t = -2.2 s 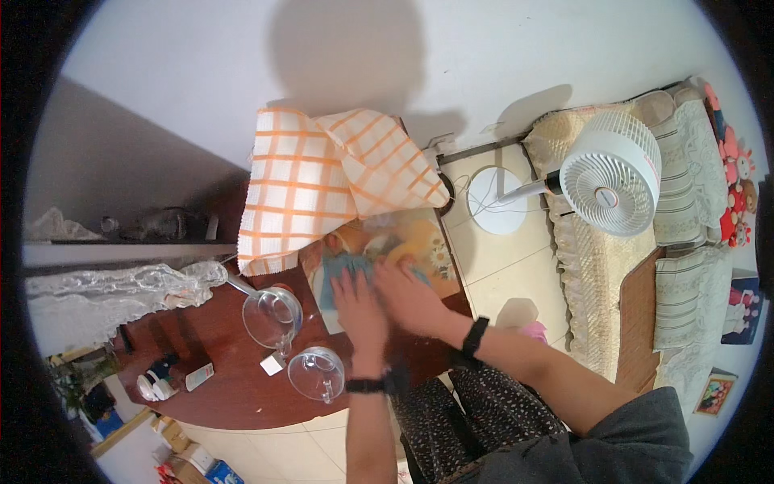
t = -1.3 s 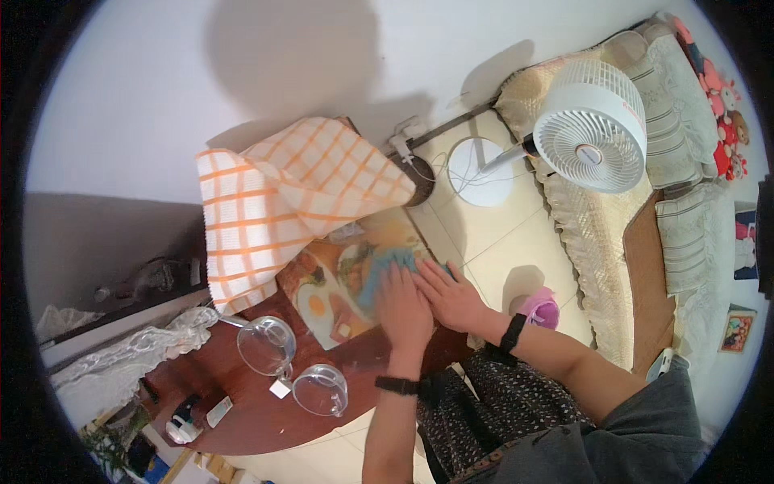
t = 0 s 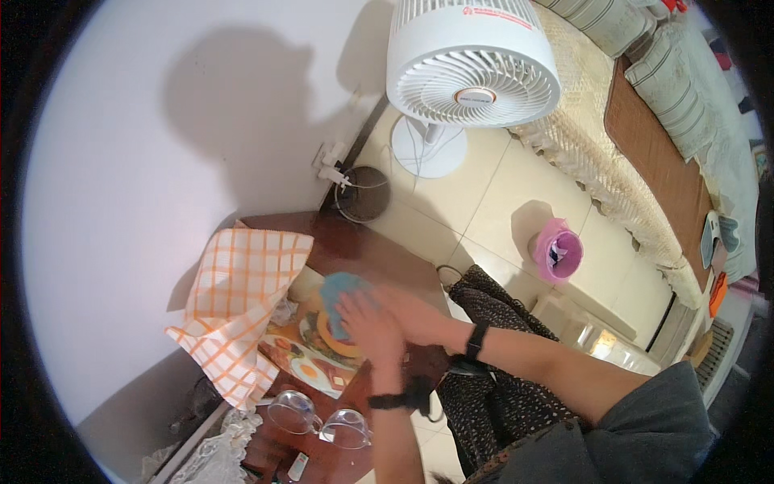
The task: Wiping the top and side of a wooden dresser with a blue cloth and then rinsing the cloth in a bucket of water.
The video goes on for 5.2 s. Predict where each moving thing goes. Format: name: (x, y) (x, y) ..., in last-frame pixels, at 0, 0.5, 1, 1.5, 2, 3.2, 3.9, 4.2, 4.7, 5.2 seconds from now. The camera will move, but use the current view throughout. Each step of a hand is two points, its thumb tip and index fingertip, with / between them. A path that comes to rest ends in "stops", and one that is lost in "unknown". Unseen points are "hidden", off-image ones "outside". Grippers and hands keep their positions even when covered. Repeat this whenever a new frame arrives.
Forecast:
blue cleaning cloth: (342, 296) (321, 283) (344, 308) (345, 311) (381, 373) (389, 374) stops
clear glass mug: (347, 428) (347, 428) (347, 428) (347, 428) (347, 428) (371, 452) (317, 402) (307, 380) (304, 366) (292, 383)
clear glass pitcher: (291, 411) (291, 411) (291, 411) (291, 411) (291, 411) (291, 411) (310, 351) (324, 314) (324, 319) (316, 322)
left hand: (379, 305)/(354, 287) (359, 278)/(334, 262) (383, 314)/(356, 300) (384, 315)/(358, 303) (413, 369)/(391, 367) (399, 444)/(403, 438) (347, 400)/(353, 394) (335, 376)/(343, 368) (331, 367)/(338, 359) (267, 392)/(258, 392)
right hand: (389, 316)/(375, 289) (373, 294)/(361, 269) (392, 315)/(372, 297) (395, 313)/(373, 297) (422, 365)/(395, 361) (325, 420)/(327, 411) (346, 349)/(361, 355) (361, 313)/(376, 322) (358, 320)/(374, 328) (358, 249)/(344, 231)

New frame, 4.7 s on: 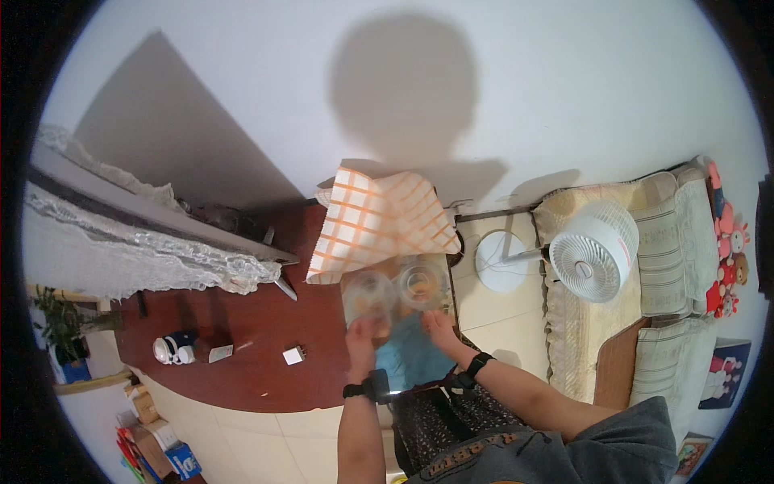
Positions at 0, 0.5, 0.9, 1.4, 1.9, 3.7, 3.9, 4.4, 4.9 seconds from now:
blue cleaning cloth: (412, 355) (412, 355) (412, 355) (412, 355) (412, 355) (398, 355) (361, 357) (395, 350) (392, 360)
orange and white checkered towel: (379, 221) (379, 221) (385, 223) (394, 170) (385, 250) (391, 255) stops
left hand: (367, 318)/(373, 318) (315, 285)/(305, 277) (333, 236)/(333, 232) (245, 155)/(245, 142) (289, 298)/(301, 282) (373, 383)/(378, 375) (353, 383)/(351, 374) (392, 371)/(382, 358) (233, 396)/(223, 387)
right hand: (426, 308)/(425, 322) (465, 275)/(470, 259) (459, 239)/(460, 227) (522, 178)/(525, 164) (464, 302)/(462, 293) (383, 384)/(379, 363) (364, 387)/(351, 371) (406, 373)/(394, 359) (267, 371)/(255, 353)

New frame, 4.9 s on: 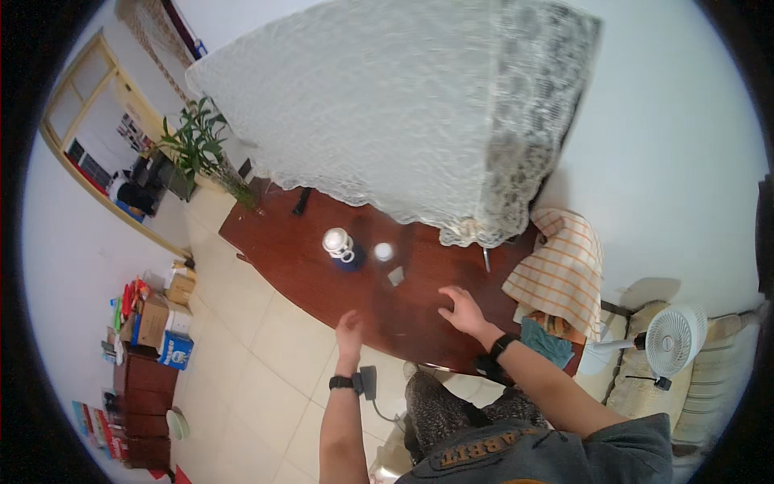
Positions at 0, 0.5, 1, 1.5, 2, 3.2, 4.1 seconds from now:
navy flask with white lid: (342, 249) (338, 245) (346, 252) (405, 279) (475, 295) (549, 241) (532, 224)
dark bottle with white cap: (391, 266) (391, 265) (445, 274) (549, 234) (522, 202) (525, 193) (525, 193)
left hand: (364, 320)/(360, 307) (351, 256)/(331, 229) (350, 260)/(340, 238) (401, 295)/(385, 264) (476, 312)/(460, 280) (562, 248)/(536, 225) (459, 305)/(455, 299)
right hand: (442, 308)/(441, 289) (388, 276)/(401, 256) (436, 278)/(452, 269) (531, 239)/(551, 230) (512, 212)/(521, 197) (543, 255)/(560, 230) (528, 235)/(544, 210)

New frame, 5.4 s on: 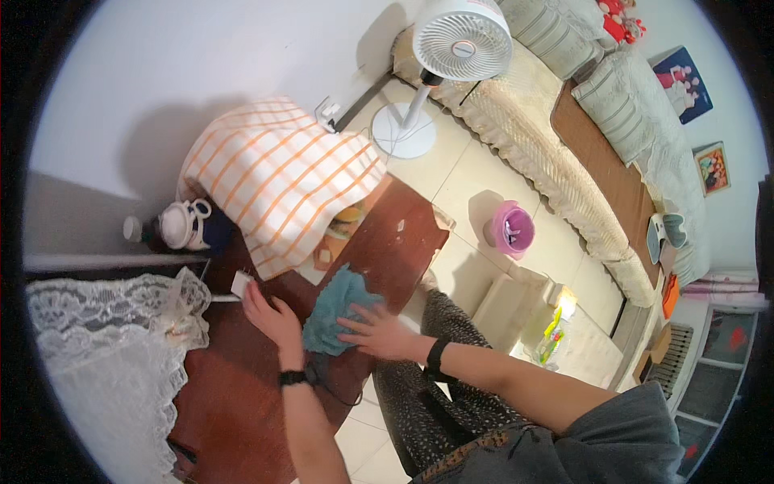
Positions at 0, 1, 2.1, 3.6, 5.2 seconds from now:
blue cleaning cloth: (340, 310) (421, 196) (460, 149) (470, 163) (397, 128)
left hand: (270, 298)/(252, 280) (417, 246)/(405, 240) (447, 180)/(439, 182) (416, 179)/(411, 176) (354, 167)/(339, 160)
right hand: (363, 346)/(342, 331) (425, 237)/(420, 235) (448, 172)/(446, 176) (402, 185)/(395, 187) (338, 199)/(318, 191)

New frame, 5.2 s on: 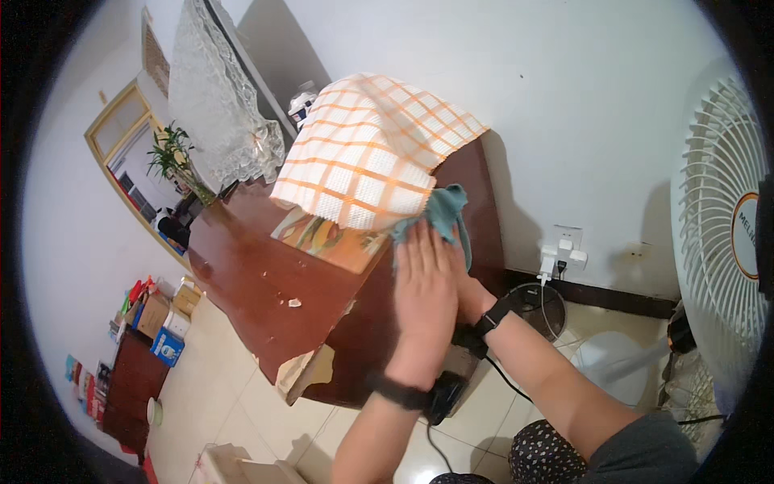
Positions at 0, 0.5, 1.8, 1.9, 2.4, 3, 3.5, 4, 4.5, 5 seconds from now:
blue cleaning cloth: (438, 218) (365, 349) (475, 152) (477, 153) (484, 180) (462, 271) (400, 367) (431, 317) (488, 217) (493, 247)
left hand: (438, 264)/(429, 227) (382, 417)/(354, 385) (482, 185)/(479, 156) (485, 185)/(480, 154) (480, 222)/(479, 182) (449, 320)/(454, 279) (375, 412)/(379, 384) (420, 366)/(417, 335) (492, 246)/(490, 218) (494, 268)/(495, 250)
right hand: (395, 265)/(397, 233) (357, 377)/(343, 358) (449, 178)/(453, 159) (455, 172)/(460, 157) (461, 191)/(465, 180) (440, 281)/(445, 276) (373, 381)/(380, 377) (404, 337)/(410, 327) (468, 223)/(473, 208) (479, 248)/(483, 245)

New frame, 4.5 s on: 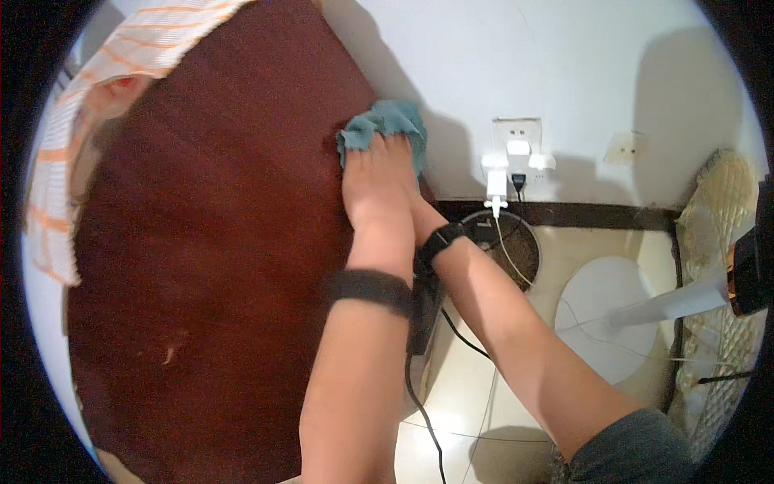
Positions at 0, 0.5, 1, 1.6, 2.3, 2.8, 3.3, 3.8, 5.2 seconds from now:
blue cleaning cloth: (385, 133) (411, 177) (416, 232) (351, 361) (369, 275) (417, 187) (414, 204) (413, 206) (431, 243)
round pot of soil: (498, 250) (498, 250) (498, 250) (498, 250) (498, 250) (498, 250) (498, 250) (496, 259) (528, 263)
left hand: (395, 175)/(382, 133) (414, 208)/(411, 181) (413, 261)/(415, 234) (349, 439)/(336, 408) (394, 336)/(373, 299) (430, 235)/(424, 192) (443, 331)/(428, 321) (480, 307)/(480, 299) (468, 263)/(470, 250)
right hand: (360, 151)/(365, 129) (395, 184)/(401, 178) (396, 237)/(401, 236) (329, 394)/(323, 375) (357, 302)/(354, 286) (399, 202)/(404, 183) (410, 191)/(402, 174) (395, 203)/(390, 188) (418, 284)/(415, 279)

